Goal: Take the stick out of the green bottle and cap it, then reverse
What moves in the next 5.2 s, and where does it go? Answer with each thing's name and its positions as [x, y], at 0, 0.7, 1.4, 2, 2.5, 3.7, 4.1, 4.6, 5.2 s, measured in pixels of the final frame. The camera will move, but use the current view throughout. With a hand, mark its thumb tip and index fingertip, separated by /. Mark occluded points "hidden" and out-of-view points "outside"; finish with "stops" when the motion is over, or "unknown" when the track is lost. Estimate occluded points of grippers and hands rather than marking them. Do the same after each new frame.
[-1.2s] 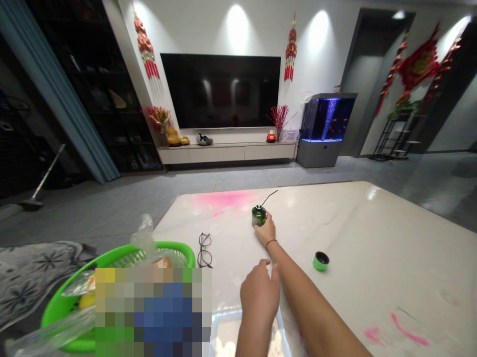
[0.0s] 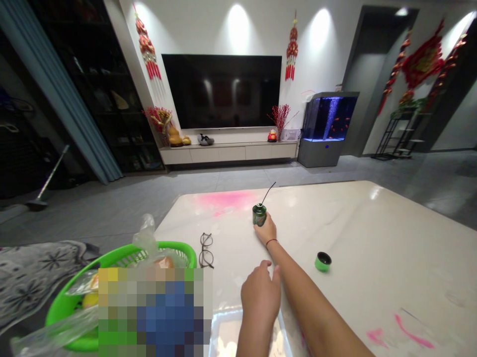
green glass diffuser bottle: [259, 215] [260, 215] [259, 214] [259, 215] [258, 215] [250, 216] stops
thin black reed stick: [268, 191] [268, 192] [267, 191] [268, 192] [267, 191] [259, 193] stops
left hand: [276, 266]/[271, 264] [276, 266]/[270, 264] [274, 267]/[269, 265] [274, 266]/[269, 264] [271, 266]/[265, 264] [270, 268]/[270, 271] [268, 268]/[264, 268] [271, 268]/[267, 267] [269, 271]/[264, 272]
right hand: [257, 224]/[263, 212] [256, 224]/[263, 215] [257, 223]/[264, 211] [257, 224]/[268, 212] [257, 227]/[266, 215] [254, 228]/[259, 217] [254, 228]/[254, 218] [253, 229]/[255, 220] [271, 254]/[270, 243]

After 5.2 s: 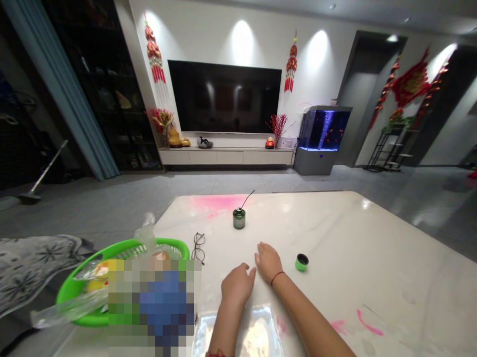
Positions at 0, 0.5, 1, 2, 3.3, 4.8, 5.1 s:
thin black reed stick: [247, 197] [247, 197] [247, 197] [247, 197] [239, 199] [234, 199] [235, 199]
left hand: [253, 268]/[249, 269] [241, 270]/[241, 242] [235, 257]/[243, 231] [240, 253]/[242, 253] [240, 254]/[241, 254] [244, 258]/[247, 260] [243, 258]/[245, 259]
right hand: [257, 254]/[257, 245] [272, 261]/[266, 239] [278, 251]/[268, 226] [264, 233]/[262, 237] [241, 211]/[240, 211] stops

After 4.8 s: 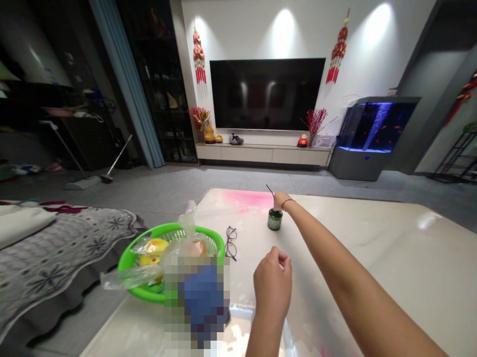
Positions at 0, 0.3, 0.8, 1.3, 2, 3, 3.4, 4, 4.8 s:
green glass diffuser bottle: [275, 220] [275, 220] [275, 220] [275, 220] [275, 220] [275, 220] [275, 220] [274, 220] [293, 258]
thin black reed stick: [272, 193] [273, 194] [283, 193] [313, 194] [315, 255] [320, 263] stops
shiny green bottle cap: [353, 281] [353, 281] [353, 281] [353, 281] [353, 281] [307, 229] [275, 203] [276, 206] [295, 238]
left hand: [285, 261]/[287, 263] [283, 260]/[286, 262] [284, 260]/[286, 261] [287, 259]/[289, 261] [289, 257]/[291, 262] [290, 258]/[292, 270] [293, 262]/[294, 270] [289, 260]/[292, 266] [302, 276]/[286, 251]
right hand: [276, 211]/[275, 205] [275, 211]/[274, 205] [280, 199]/[281, 199] [310, 195]/[310, 195] [306, 247]/[307, 241] [314, 239]/[308, 231] [271, 209]/[273, 203] [270, 220]/[274, 212] [293, 266]/[292, 247]

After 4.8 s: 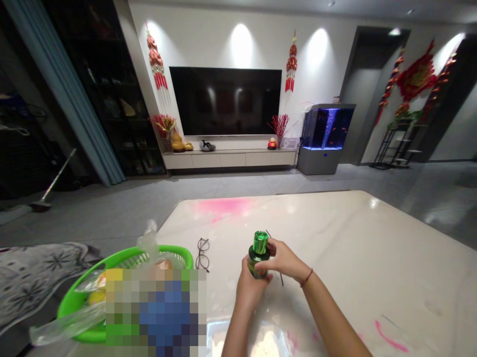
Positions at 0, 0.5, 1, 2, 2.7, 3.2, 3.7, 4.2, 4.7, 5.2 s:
green glass diffuser bottle: [258, 262] [253, 255] [256, 256] [262, 259] [262, 255] [270, 245] stops
shiny green bottle cap: [260, 242] [254, 235] [259, 237] [264, 239] [265, 241] [268, 231] stops
left hand: [269, 276]/[255, 255] [262, 269]/[252, 255] [263, 272]/[254, 258] [266, 279]/[259, 265] [260, 272]/[242, 257] [258, 274]/[251, 269] [263, 271]/[265, 266] [269, 267]/[267, 259] [251, 262]/[248, 268] [246, 240]/[247, 265]
right hand: [257, 269]/[257, 251] [288, 226]/[273, 231] [285, 226]/[270, 225] [265, 245]/[257, 235] [260, 250]/[262, 240] [278, 251]/[277, 252] [278, 266]/[280, 267] [280, 252]/[284, 257] [288, 254]/[286, 266] [284, 246]/[284, 270]

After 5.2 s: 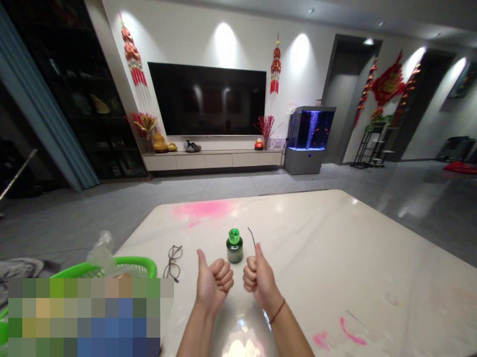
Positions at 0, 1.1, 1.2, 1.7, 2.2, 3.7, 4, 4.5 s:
green glass diffuser bottle: [235, 251] [235, 251] [233, 253] [231, 253] [232, 257] [233, 279] [236, 282] [241, 277]
shiny green bottle cap: [234, 236] [234, 236] [233, 238] [231, 239] [231, 243] [232, 262] [235, 265] [241, 264]
left hand: [210, 251]/[212, 277] [212, 270]/[215, 267] [210, 272]/[214, 268] [212, 273]/[215, 270] [213, 271]/[214, 271] [222, 264]/[221, 256] [225, 276]/[222, 258] [252, 285]/[243, 262]
right hand: [251, 255]/[251, 280] [236, 261]/[248, 242] [236, 260]/[248, 241] [233, 261]/[242, 244] [234, 265]/[242, 243] [235, 290]/[235, 265] [241, 293]/[238, 272] [260, 284]/[244, 275]

